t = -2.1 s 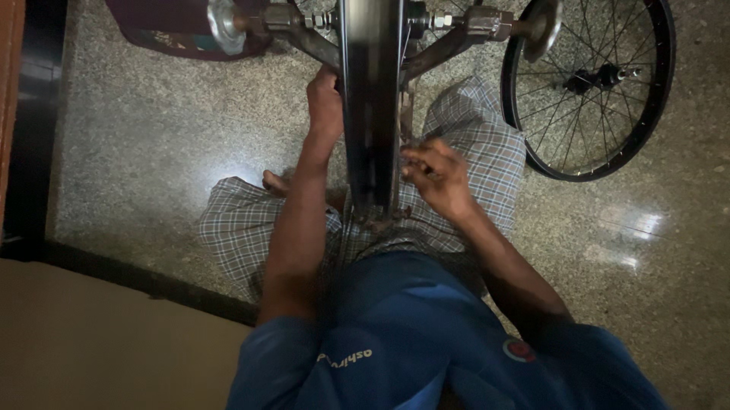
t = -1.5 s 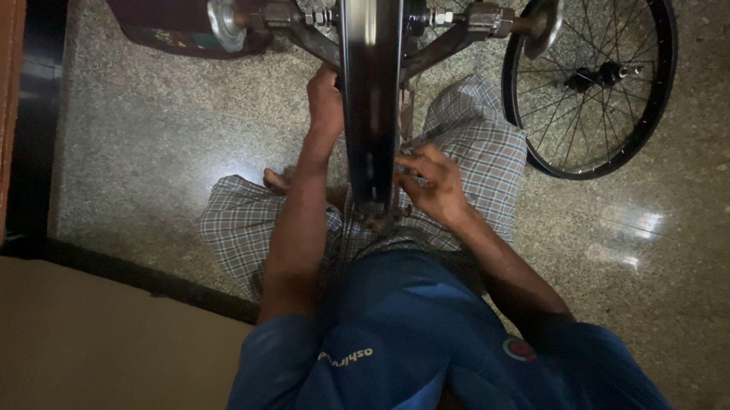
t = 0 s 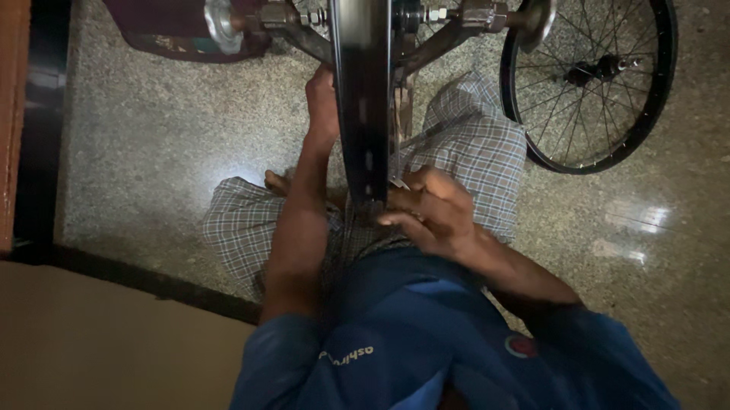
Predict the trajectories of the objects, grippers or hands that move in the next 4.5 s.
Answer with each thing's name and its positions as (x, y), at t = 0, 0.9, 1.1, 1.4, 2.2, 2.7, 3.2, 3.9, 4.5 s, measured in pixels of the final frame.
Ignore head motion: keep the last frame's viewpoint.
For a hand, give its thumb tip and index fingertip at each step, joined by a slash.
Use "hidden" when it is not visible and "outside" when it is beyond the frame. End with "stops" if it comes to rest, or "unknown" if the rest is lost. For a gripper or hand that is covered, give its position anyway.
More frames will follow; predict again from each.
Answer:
black spoked bicycle wheel: (364, 77) (358, 77) (365, 76) (373, 74) (382, 52) (377, 48) (389, 48) (379, 55) (391, 32)
small metal spoke wrench: (398, 182) (414, 139) (405, 134) (400, 110) (406, 89) (411, 74) hidden hidden hidden
left hand: (349, 73)/(351, 67) (367, 153)/(367, 141) (343, 191)/(371, 165) (381, 161)/(367, 129) (341, 162)/(335, 109) (360, 77)/(337, 7) outside outside outside
right hand: (384, 216)/(393, 199) (420, 149)/(416, 132) (418, 142)/(421, 134) (398, 123)/(395, 109) (365, 108)/(405, 105) (414, 82)/(410, 74) (401, 123)/(377, 108) (374, 133)/(407, 116) (402, 110)/(409, 102)

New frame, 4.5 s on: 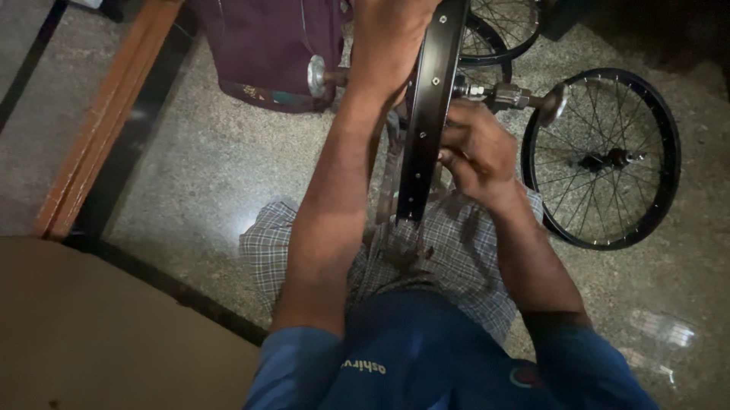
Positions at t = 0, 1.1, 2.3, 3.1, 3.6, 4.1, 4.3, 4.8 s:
black spoked bicycle wheel: (431, 97) (435, 99) (426, 131) (425, 141) stops
small metal spoke wrench: hidden (464, 131) (451, 152) (451, 152) hidden hidden hidden hidden
left hand: outside/(436, 7) (428, 27)/(432, 28) (372, 207)/(374, 202) (381, 205)/(381, 197) (379, 201)/(382, 186) (380, 203)/(383, 185) (381, 203)/(384, 185) (399, 206)/(392, 181)
right hand: (433, 149)/(439, 145) (473, 144)/(472, 132) (432, 159)/(444, 137) (436, 150)/(439, 135) stops

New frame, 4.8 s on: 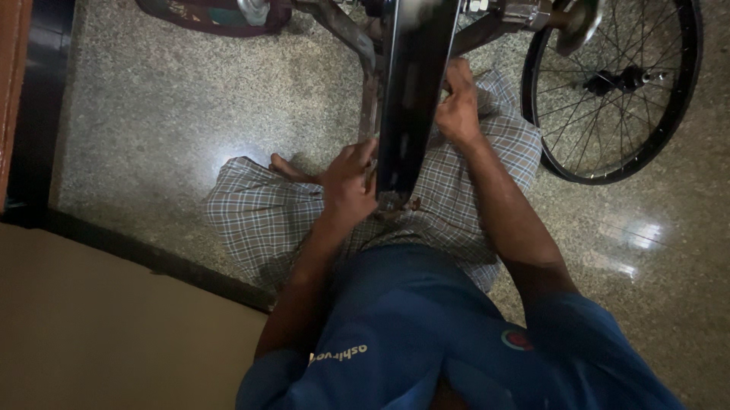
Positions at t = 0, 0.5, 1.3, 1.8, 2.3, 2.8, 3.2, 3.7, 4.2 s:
black spoked bicycle wheel: (414, 75) (412, 75) (414, 76) (416, 77) (400, 75) (390, 64) (411, 37) (441, 14) (446, 18)
small metal spoke wrench: hidden hidden (444, 82) (443, 82) (442, 83) (477, 75) (440, 58) (459, 54) hidden
left hand: (383, 163)/(373, 134) (392, 171)/(389, 159) (392, 193)/(382, 187) (387, 162)/(390, 143) (394, 163)/(391, 137) (392, 184)/(387, 179) (404, 146)/(394, 108) (399, 147)/(383, 86) (405, 146)/(389, 84)
right hand: (424, 83)/(429, 70) (417, 84)/(429, 62) (411, 89)/(428, 60) (436, 84)/(433, 64) (416, 93)/(432, 58) (477, 84)/(488, 60) (446, 71)/(460, 51) (460, 66)/(456, 34) (474, 18)/(430, 14)

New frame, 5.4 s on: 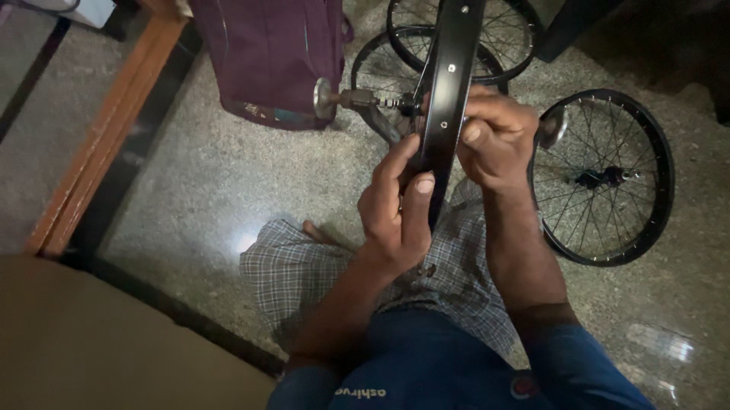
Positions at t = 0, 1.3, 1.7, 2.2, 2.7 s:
black spoked bicycle wheel: (447, 105) (451, 110) (462, 108) (463, 110) (469, 104)
small metal spoke wrench: hidden (465, 151) (483, 142) (502, 133) (519, 124)
left hand: (422, 178)/(411, 140) (413, 149)/(417, 119) (421, 154)/(426, 125) (430, 155)/(430, 120) (477, 17)/outside
right hand: (474, 131)/(452, 110) (470, 160)/(461, 143) (481, 155)/(462, 141) (469, 131)/(451, 139) (547, 125)/(532, 126)

